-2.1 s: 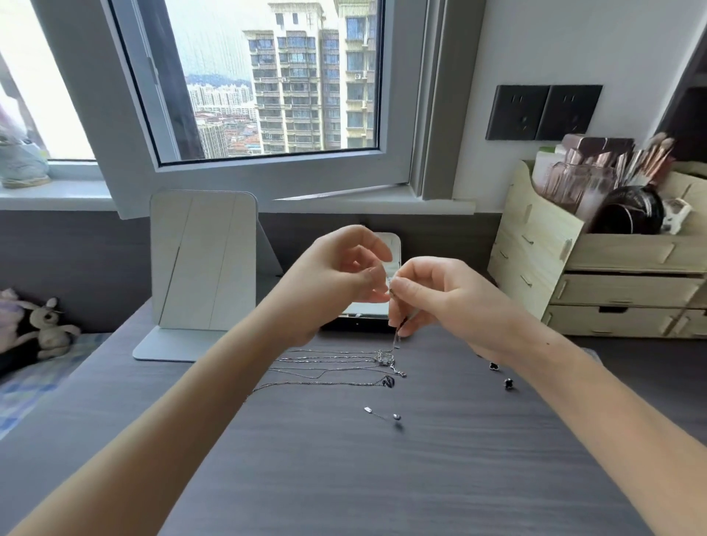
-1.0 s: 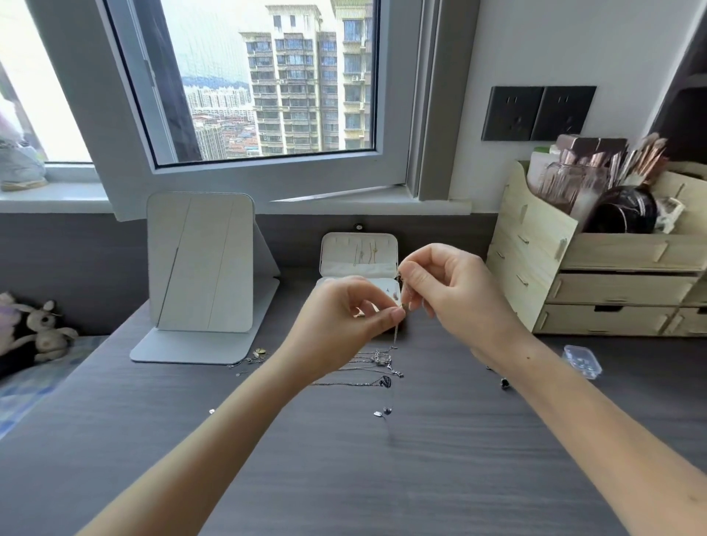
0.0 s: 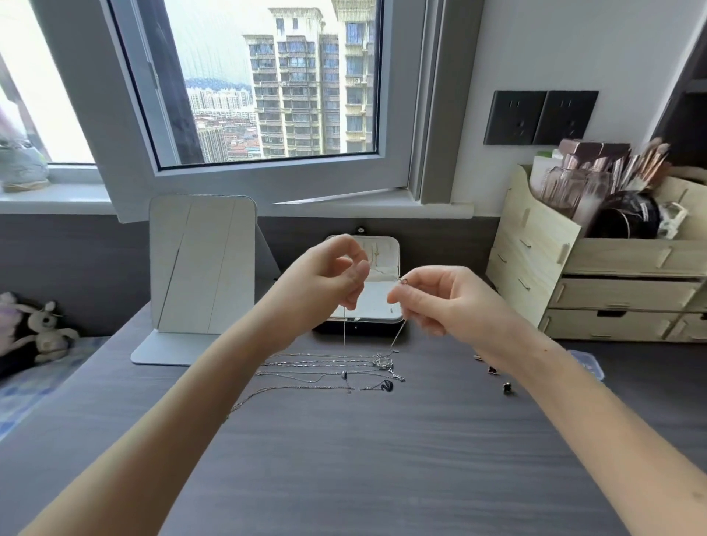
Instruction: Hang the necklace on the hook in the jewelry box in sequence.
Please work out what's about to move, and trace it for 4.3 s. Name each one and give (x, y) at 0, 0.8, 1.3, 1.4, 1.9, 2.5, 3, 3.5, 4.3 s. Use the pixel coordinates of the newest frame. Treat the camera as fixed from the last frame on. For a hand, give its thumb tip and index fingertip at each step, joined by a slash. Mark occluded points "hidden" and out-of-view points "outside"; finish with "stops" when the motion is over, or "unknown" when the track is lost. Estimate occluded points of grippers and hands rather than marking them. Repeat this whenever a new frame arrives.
thin silver necklace with small bead and tag: (370, 345) (397, 218) (392, 211) (390, 215) (390, 211) (385, 216) (384, 240) (386, 256) (387, 259)
left hand: (367, 263)/(364, 274) (354, 249)/(368, 249) (380, 260)/(382, 261) (382, 262)/(380, 265) (378, 272)/(377, 271) stops
right hand: (388, 288)/(386, 306) (404, 123)/(404, 145) (390, 159)/(391, 172) (391, 161)/(391, 174) (392, 155)/(392, 168) (388, 162)/(387, 175) (385, 215)/(386, 224) (381, 234)/(387, 234) (383, 248)/(397, 240)

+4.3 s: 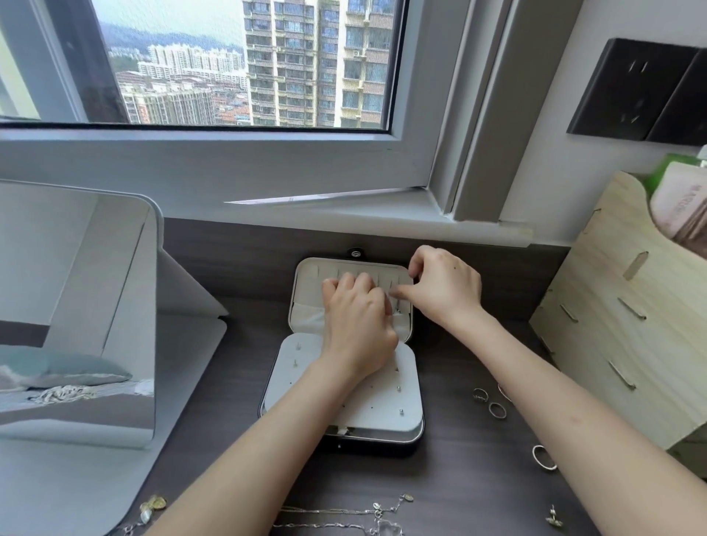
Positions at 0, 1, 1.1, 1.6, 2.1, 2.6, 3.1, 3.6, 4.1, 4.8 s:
thin silver necklace with small bead and tag: (395, 301) (380, 293) stops
necklace with black swan pendant: outside outside outside outside outside outside outside outside outside (353, 255)
left hand: (380, 320)/(383, 321) (352, 316)/(356, 320) (321, 370)/(319, 379) outside outside outside outside outside (427, 508)/(417, 500) (315, 301)/(333, 289)
right hand: (390, 282)/(413, 272) (378, 398)/(390, 411) (352, 482)/(367, 496) outside outside outside outside unknown

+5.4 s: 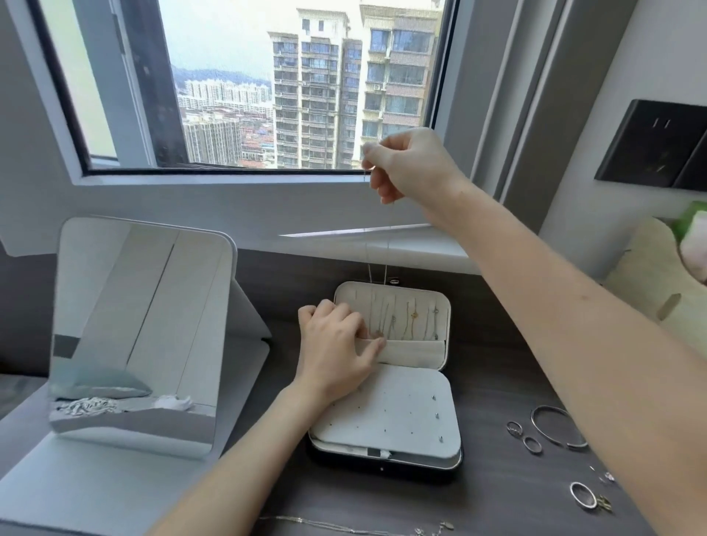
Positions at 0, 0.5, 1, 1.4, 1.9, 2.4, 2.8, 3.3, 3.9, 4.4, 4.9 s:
necklace with black swan pendant: (376, 265) (373, 285) (369, 313) (363, 310) (371, 312) (366, 312) (367, 321) (367, 328) (365, 319) stops
left hand: (380, 335)/(358, 342) (372, 333)/(359, 345) (368, 334)/(359, 345) (366, 336)/(358, 344) (361, 337)/(357, 345) (360, 340)/(356, 345) (360, 340)/(356, 345) (359, 344)/(358, 345) (302, 410)/(307, 415) outside outside
right hand: (366, 145)/(363, 169) (367, 219)/(368, 239) (362, 278)/(374, 278) (399, 312)/(385, 310) (377, 277)/(392, 263) (374, 281)/(386, 274) (365, 292)/(384, 276) (359, 305)/(385, 273) (368, 491)/(379, 498) outside outside/(282, 521)

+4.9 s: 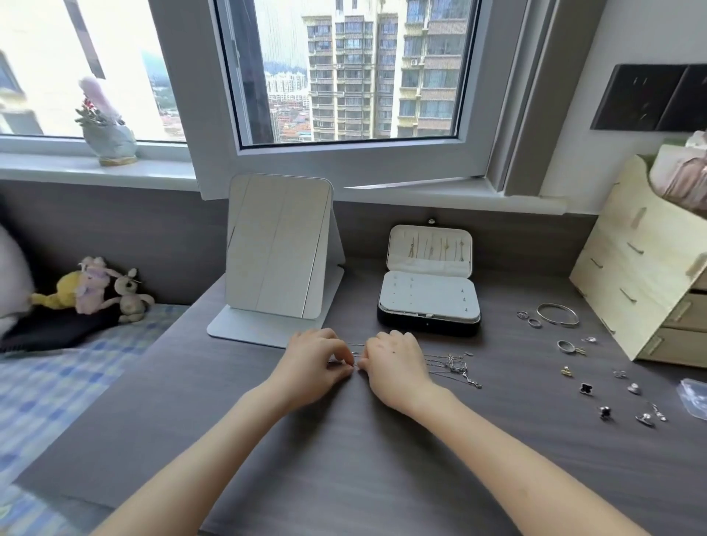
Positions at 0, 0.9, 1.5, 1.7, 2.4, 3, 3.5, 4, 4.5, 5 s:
fine silver necklace with small charm: (358, 368) (420, 356) (430, 303) (450, 283) (429, 200) (402, 200) (394, 211) (391, 239) (393, 240) (398, 242)
left hand: (356, 363)/(354, 361) (395, 301)/(392, 298) (462, 193)/(466, 197) (450, 175)/(448, 179) (391, 245)/(401, 243) (390, 258)/(391, 259) (386, 256)/(388, 258) stops
right hand: (360, 349)/(366, 348) (407, 313)/(405, 308) (435, 229)/(436, 248) (439, 200)/(441, 225) (425, 124)/(424, 142) (402, 128)/(400, 139) (393, 172)/(393, 185) (392, 235)/(399, 232) (395, 233)/(410, 222) (390, 229)/(403, 206)

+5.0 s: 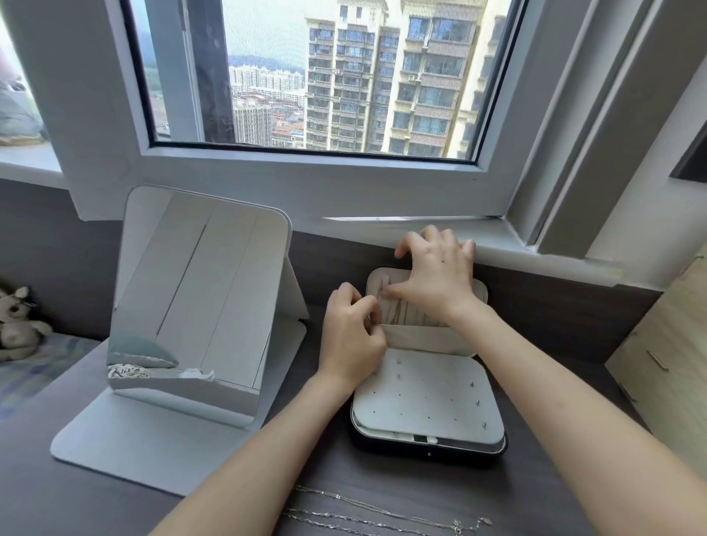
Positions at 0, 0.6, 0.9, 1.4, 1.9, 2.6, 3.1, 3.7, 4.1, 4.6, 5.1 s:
silver necklace with large clear pendant: (370, 524) (370, 524) (370, 524) (370, 524) (370, 524) (370, 524) (352, 529) outside outside outside (502, 309)
left hand: (364, 324)/(371, 325) (364, 323)/(372, 325) (364, 321)/(372, 322) (370, 317)/(381, 316) (365, 317)/(375, 306) (260, 481)/(261, 484) (284, 524)/(281, 501) outside (622, 521)/(606, 499) (523, 288)/(525, 309) (409, 314)/(415, 309)
right hand: (377, 283)/(397, 251) (368, 304)/(393, 264) (371, 301)/(388, 261) (413, 272)/(396, 259) (428, 288)/(414, 272) (287, 491)/(291, 476) (286, 502)/(291, 501) outside outside (673, 313)/(666, 417) (533, 129)/(521, 176)

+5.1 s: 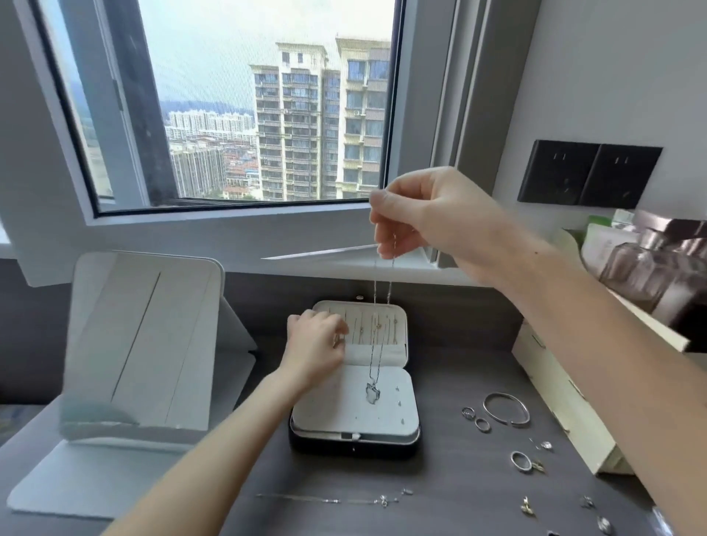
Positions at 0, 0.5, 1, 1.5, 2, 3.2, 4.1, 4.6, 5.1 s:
silver necklace with large clear pendant: (379, 315) (357, 278) (354, 292) (356, 324) (357, 325) stops
left hand: (339, 331)/(345, 326) (344, 350)/(344, 351) (349, 345)/(342, 349) (348, 350)/(341, 349) (347, 350)/(340, 349) (345, 351)/(341, 349) (341, 335)/(346, 324) (203, 459)/(214, 454) (221, 474)/(225, 459)
right hand: (367, 194)/(367, 223) (348, 189)/(348, 209) (348, 225)/(348, 242) (348, 291)/(359, 308) (357, 321)/(372, 317) (356, 321)/(380, 314) (367, 383)/(378, 389) (246, 481)/(249, 471) (234, 473)/(248, 461)

